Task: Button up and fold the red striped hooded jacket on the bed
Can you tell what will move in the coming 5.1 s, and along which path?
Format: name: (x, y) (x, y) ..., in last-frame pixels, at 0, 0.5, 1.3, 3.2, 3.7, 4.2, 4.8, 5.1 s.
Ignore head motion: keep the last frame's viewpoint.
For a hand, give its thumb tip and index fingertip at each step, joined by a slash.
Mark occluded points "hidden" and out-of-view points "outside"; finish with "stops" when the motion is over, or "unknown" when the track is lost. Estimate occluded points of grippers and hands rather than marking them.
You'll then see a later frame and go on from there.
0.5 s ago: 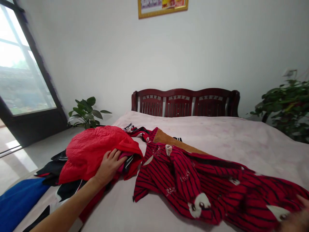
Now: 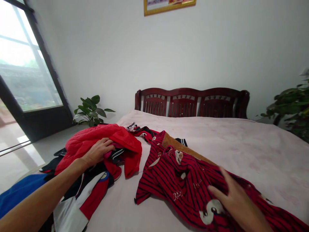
red striped hooded jacket with brown lining: (191, 184) (194, 185) (191, 195) hidden (199, 184) (195, 184) (196, 178) (201, 180)
red quilted jacket: (99, 147) (95, 154) (139, 155) stops
red and black track jacket with white stripes: (145, 133) (145, 133) (145, 133) (141, 124) (128, 130) (112, 137) stops
left hand: (106, 152)/(115, 151) (80, 180)/(93, 176) (161, 167)/(159, 165) (127, 110)/(123, 108) unknown
right hand: (213, 184)/(222, 167) (200, 164)/(196, 158) (215, 179)/(217, 164) unknown

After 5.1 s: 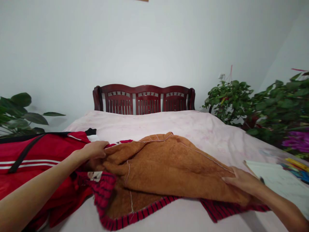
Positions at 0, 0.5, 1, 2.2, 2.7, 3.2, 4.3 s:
red striped hooded jacket with brown lining: (162, 174) (153, 188) (150, 180) (144, 162) (145, 164) (146, 176) (151, 172)
left hand: (105, 152)/(109, 148) (136, 161)/(137, 160) (125, 152)/(125, 149) (126, 166)/(126, 155) (109, 216)/(112, 190) (96, 202)/(105, 190) (149, 156)/(150, 152)

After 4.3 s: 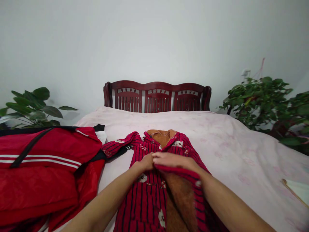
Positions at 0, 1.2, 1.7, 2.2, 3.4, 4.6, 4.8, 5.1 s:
red striped hooded jacket with brown lining: (162, 180) (164, 184) (162, 178) (166, 174) (172, 194) (168, 194) stops
left hand: (159, 160)/(160, 156) (127, 181)/(134, 178) (150, 142)/(151, 142) (158, 142)/(158, 136) (170, 165)/(167, 166) (170, 166)/(169, 165) (169, 166)/(169, 166) (168, 165)/(167, 168)

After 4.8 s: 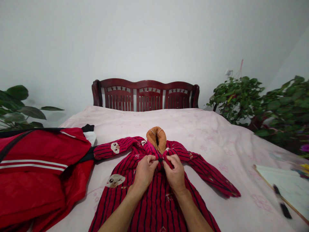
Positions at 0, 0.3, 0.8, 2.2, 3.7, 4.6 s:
red striped hooded jacket with brown lining: (157, 187) (157, 186) (156, 187) (157, 191) (157, 178) (159, 183)
right hand: (165, 160)/(164, 159) (164, 161)/(163, 159) (163, 162)/(161, 157) (169, 165)/(165, 161) (176, 135)/(179, 128) (176, 150)/(177, 151)

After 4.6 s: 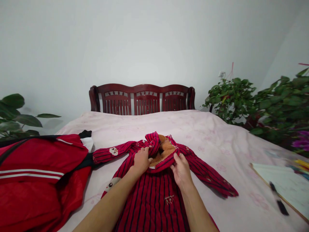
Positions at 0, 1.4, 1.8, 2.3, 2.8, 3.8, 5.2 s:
left hand: (151, 159)/(149, 149) (152, 160)/(154, 159) (158, 171)/(156, 172) (160, 156)/(159, 156) (159, 155)/(159, 156) (160, 158)/(169, 150) (157, 148)/(160, 144)
right hand: (173, 153)/(174, 153) (162, 164)/(162, 164) (168, 150)/(168, 151) (166, 154)/(165, 154) (162, 156)/(162, 153) (164, 157)/(162, 154) (161, 156)/(158, 150)

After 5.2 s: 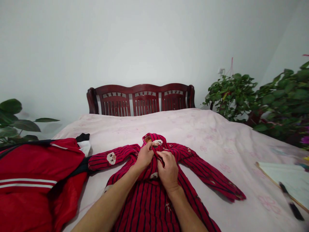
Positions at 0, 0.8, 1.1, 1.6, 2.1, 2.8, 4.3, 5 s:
red striped hooded jacket with brown lining: (154, 190) (152, 199) (149, 198) (148, 201) (150, 205) (146, 211) (142, 219) (143, 218)
left hand: (156, 150)/(159, 146) (140, 162)/(141, 166) (128, 176)/(132, 163) outside/(160, 212) (126, 229)/(140, 203) outside outside (130, 205)/(130, 206)
right hand: (161, 158)/(157, 151) (161, 171)/(165, 165) (166, 150)/(167, 148) (157, 178)/(169, 168) (177, 170)/(177, 166) (171, 183)/(171, 175) (141, 229)/outside (152, 197)/(146, 201)

